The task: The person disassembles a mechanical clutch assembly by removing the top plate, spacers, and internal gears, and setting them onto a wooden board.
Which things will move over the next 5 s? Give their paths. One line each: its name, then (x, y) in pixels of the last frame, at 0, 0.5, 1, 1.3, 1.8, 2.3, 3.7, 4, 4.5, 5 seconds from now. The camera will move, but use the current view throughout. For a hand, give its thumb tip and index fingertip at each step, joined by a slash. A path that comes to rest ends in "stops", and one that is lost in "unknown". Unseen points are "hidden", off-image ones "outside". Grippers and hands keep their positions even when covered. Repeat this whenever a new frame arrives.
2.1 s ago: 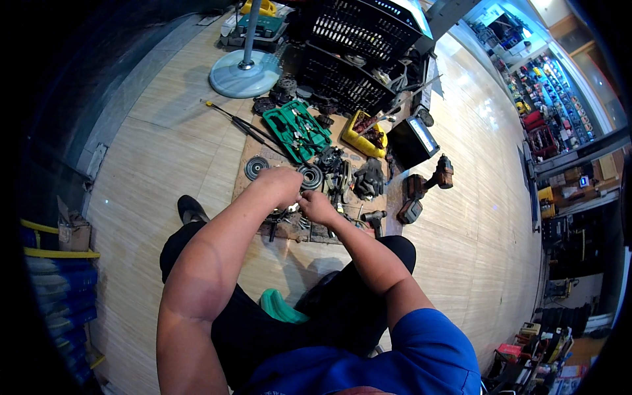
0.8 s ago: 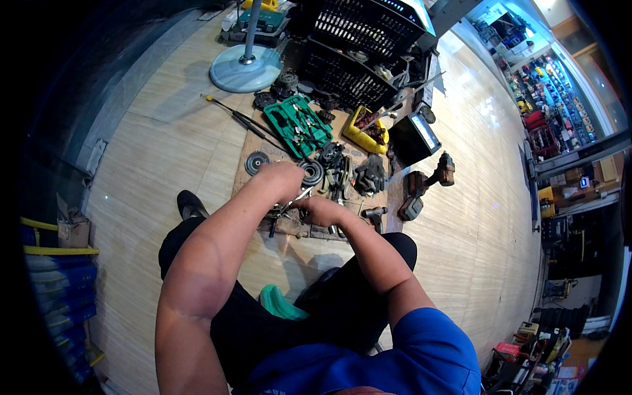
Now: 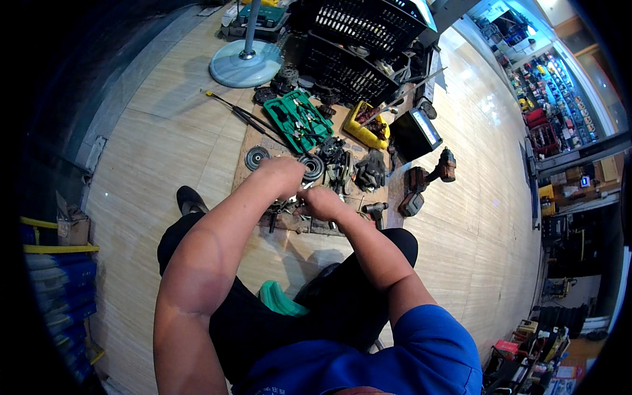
right hand: (299, 214)/(299, 198) (294, 197)/(300, 196) (297, 195)/(299, 196) (302, 209)/(301, 199) (295, 204)/(295, 199) (309, 219)/(289, 205) (307, 221)/(291, 204) (306, 218)/(290, 204) (309, 219)/(290, 208) (303, 223)/(294, 208)

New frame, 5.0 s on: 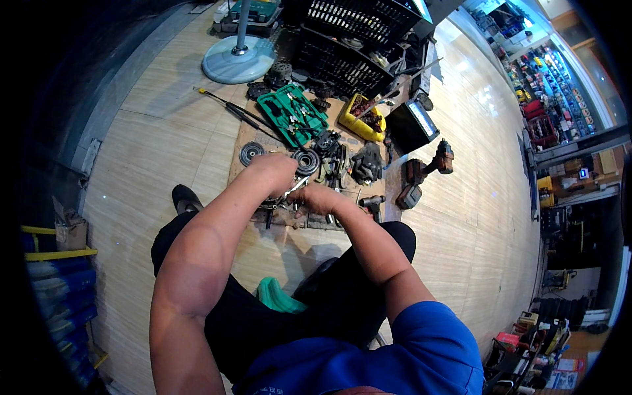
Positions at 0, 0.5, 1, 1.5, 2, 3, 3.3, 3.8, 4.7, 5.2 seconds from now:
left hand: (288, 187)/(285, 174) (287, 185)/(283, 174) (288, 185)/(284, 173) (287, 185)/(283, 173) (286, 183)/(285, 174) (286, 187)/(287, 170) (287, 186)/(286, 171) (284, 185)/(285, 169) (281, 187)/(279, 172) (269, 187)/(269, 175)
right hand: (299, 218)/(289, 203) (296, 215)/(289, 197) (297, 212)/(287, 194) (294, 211)/(289, 193) (300, 206)/(291, 191) (285, 211)/(279, 184) (286, 210)/(283, 189) (284, 199)/(283, 190) (299, 208)/(295, 203) (295, 201)/(291, 200)

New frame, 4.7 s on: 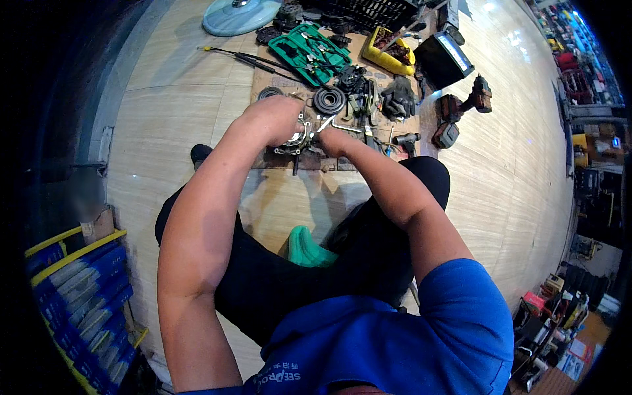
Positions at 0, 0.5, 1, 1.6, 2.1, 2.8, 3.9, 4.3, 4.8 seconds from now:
left hand: (299, 129)/(295, 113) (286, 131)/(286, 118) (279, 146)/(288, 113) (283, 154)/(293, 110) (283, 153)/(294, 118) (285, 153)/(292, 122) (282, 153)/(292, 121) (282, 149)/(292, 120) (294, 142)/(305, 102)
right hand: (325, 150)/(321, 145) (320, 144)/(316, 143) (309, 149)/(308, 146) (301, 154)/(301, 150) (291, 150)/(299, 150) (294, 149)/(304, 151) (293, 150)/(302, 155) (294, 153)/(305, 152) (328, 104)/(333, 98)

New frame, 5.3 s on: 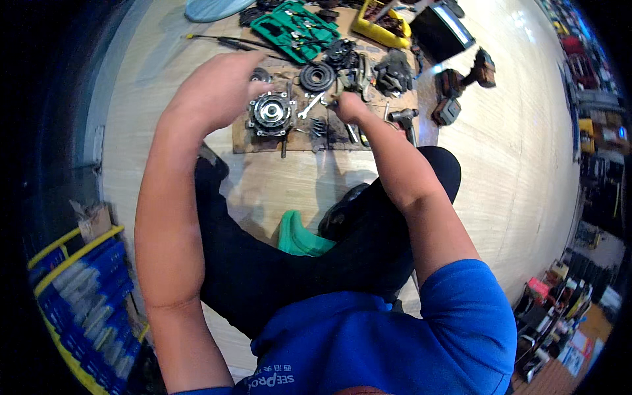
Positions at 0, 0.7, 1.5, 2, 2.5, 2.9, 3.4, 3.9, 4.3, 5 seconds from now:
small metal socket bit: (333, 103) (316, 128) (321, 125) (318, 124) (315, 123) (313, 123) (319, 58) (298, 42) (298, 89) (297, 97)
left hand: (266, 86)/(260, 58) (259, 114)/(256, 94) (261, 115)/(262, 86) (264, 115)/(265, 88) (254, 109)/(254, 77) (247, 91)/(246, 58) (265, 74)/(266, 54) (272, 47)/(264, 50) (262, 81)/(262, 60) (250, 86)/(243, 71)
right hand: (337, 109)/(337, 107) (321, 137)/(322, 136) (322, 129)/(322, 128) (305, 134)/(309, 135) (303, 139)/(306, 142) (313, 133)/(313, 134) (310, 71)/(306, 66) (291, 50)/(285, 44) (298, 96)/(299, 90) (298, 104)/(302, 98)

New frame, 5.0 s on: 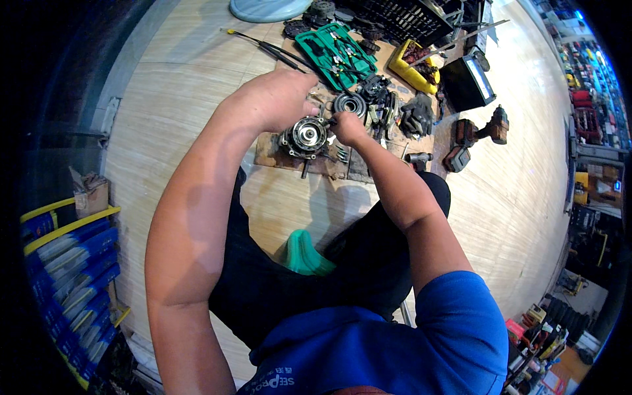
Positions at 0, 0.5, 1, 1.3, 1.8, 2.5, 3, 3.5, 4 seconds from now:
left hand: (314, 109)/(307, 91) (316, 113)/(315, 94) (320, 123)/(311, 108) (323, 121)/(316, 106) (326, 125)/(320, 107) (325, 127)/(320, 108) stops

